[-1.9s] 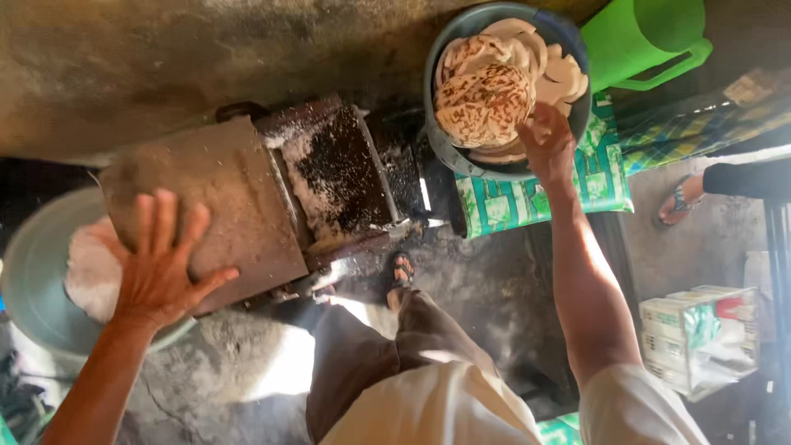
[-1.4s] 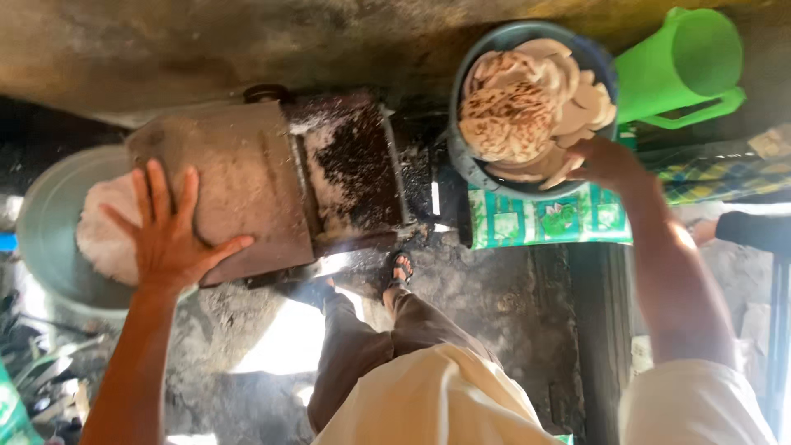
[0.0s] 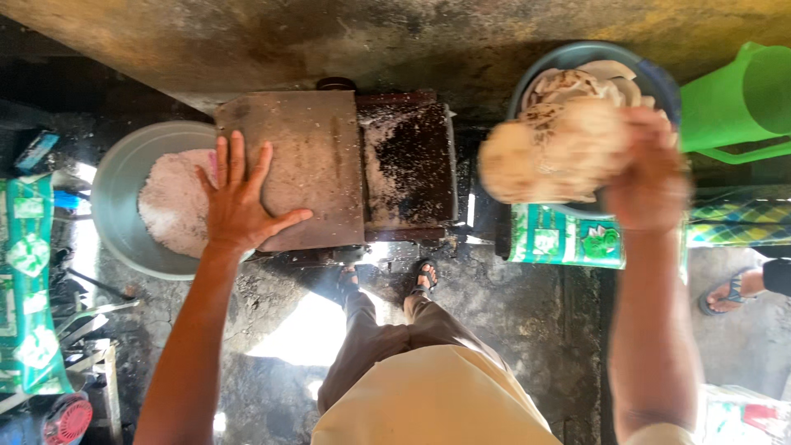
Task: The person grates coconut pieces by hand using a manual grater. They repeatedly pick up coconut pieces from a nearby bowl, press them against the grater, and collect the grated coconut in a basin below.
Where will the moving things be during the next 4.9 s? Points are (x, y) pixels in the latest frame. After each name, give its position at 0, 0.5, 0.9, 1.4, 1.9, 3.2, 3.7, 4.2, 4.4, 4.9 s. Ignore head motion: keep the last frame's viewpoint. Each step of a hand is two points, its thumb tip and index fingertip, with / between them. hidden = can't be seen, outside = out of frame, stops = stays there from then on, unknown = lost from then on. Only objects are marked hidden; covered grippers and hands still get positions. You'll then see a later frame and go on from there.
first bunch of speckled coconut pieces: (554, 151) (406, 159) (405, 161) (398, 156) (408, 157) (399, 150) (399, 158) (395, 154) stops
left hand: (309, 219)/(268, 143) (305, 218)/(268, 146) (307, 217)/(267, 142) (304, 215)/(271, 144) (303, 218)/(270, 145) (304, 217)/(269, 143) (287, 197)/(216, 110) stops
right hand: (634, 146)/(633, 125) (418, 158)/(436, 128) (420, 163)/(436, 138) (376, 171)/(403, 138) (395, 171)/(426, 137) (378, 161)/(409, 128) (398, 172)/(431, 134) (397, 174)/(426, 130) (397, 177)/(422, 131) (390, 174)/(413, 129)

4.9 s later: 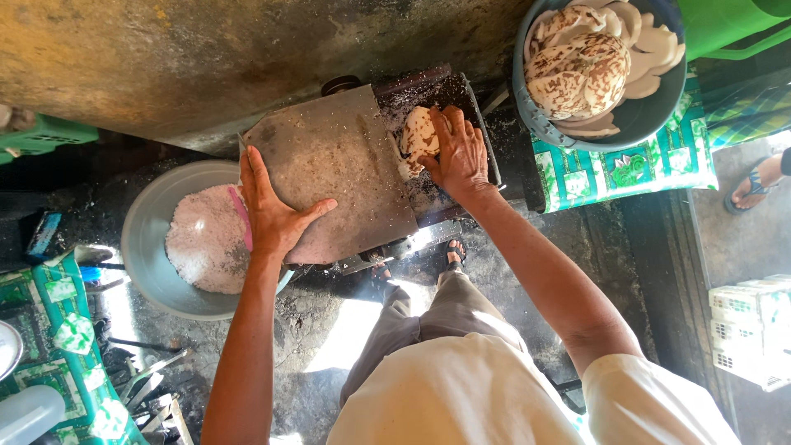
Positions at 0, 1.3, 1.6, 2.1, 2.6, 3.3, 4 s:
first bunch of speckled coconut pieces: (418, 138) (414, 149) (411, 152) (411, 156) (408, 160) (404, 140) (406, 164)
right hand: (420, 159)/(433, 109) (427, 163)/(427, 133) (422, 167)/(421, 137) (428, 167)/(415, 147) (421, 172)/(414, 159) (423, 136)/(409, 128) (412, 157)/(401, 154)

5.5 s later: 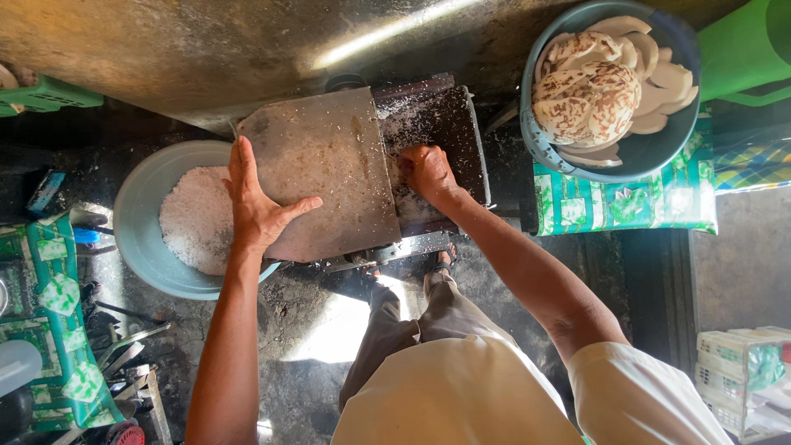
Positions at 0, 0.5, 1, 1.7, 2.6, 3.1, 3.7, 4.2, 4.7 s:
second bunch of speckled coconut pieces: (670, 87) (670, 87) (670, 87) (670, 89) (460, 157) (424, 152) (412, 147) (406, 144) (427, 150)
right hand: (409, 166)/(404, 170) (404, 162)/(397, 165) (469, 148)/(454, 141) (682, 89)/(687, 78) (481, 151)/(473, 115) (426, 153)/(428, 120) (419, 149)/(416, 119) (413, 146)/(408, 121) (439, 147)/(434, 114)

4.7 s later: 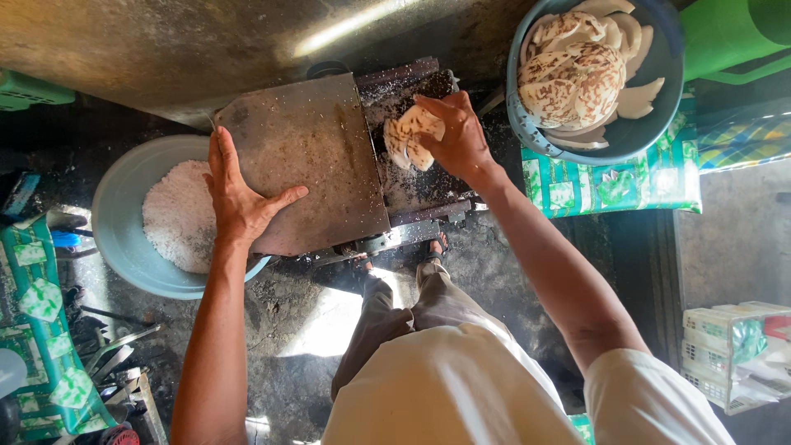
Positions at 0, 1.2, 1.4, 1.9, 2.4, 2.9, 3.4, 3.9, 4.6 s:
second bunch of speckled coconut pieces: (412, 137) (397, 168) (410, 139) (386, 125) (414, 152) (391, 164) (392, 157) (390, 151) (387, 151)
right hand: (423, 135)/(417, 100) (402, 163)/(397, 138) (421, 133)/(415, 110) (396, 121)/(390, 104) (434, 150)/(431, 135) (404, 176)/(403, 160) (404, 152)/(399, 145) (391, 136)/(399, 135) (389, 141)/(393, 123)

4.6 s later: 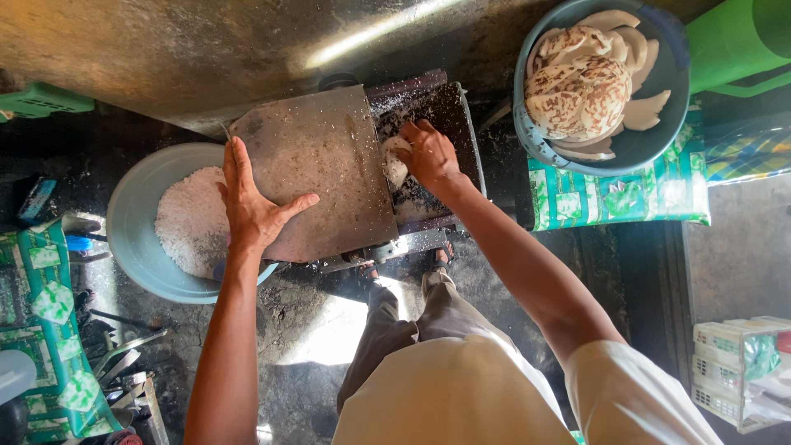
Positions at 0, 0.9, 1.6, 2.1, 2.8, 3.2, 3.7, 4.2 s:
third bunch of speckled coconut pieces: (644, 111) (644, 111) (644, 111) (644, 111) (644, 111) (661, 107) (632, 119) (689, 66)
right hand: (397, 150)/(401, 134) (409, 162)/(403, 165) (403, 159)/(396, 164) (399, 165)/(393, 171) (408, 167)/(398, 171) (627, 119)/(630, 101) (655, 110)/(658, 101) (740, 56)/(736, 44)

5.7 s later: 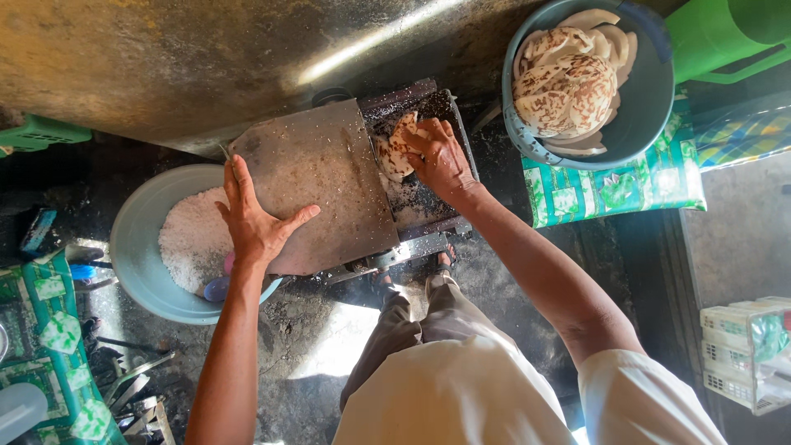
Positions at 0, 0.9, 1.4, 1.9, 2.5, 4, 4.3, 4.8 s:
third bunch of speckled coconut pieces: (399, 147) (394, 144) (405, 184) (398, 179) (390, 151) (392, 164) (390, 166) (400, 166)
right hand: (408, 155)/(401, 135) (406, 147)/(396, 131) (417, 196)/(409, 184) (405, 185)/(397, 173) (403, 156)/(396, 146) (407, 178)/(403, 182) (402, 180)/(399, 181) (415, 167)/(404, 166)

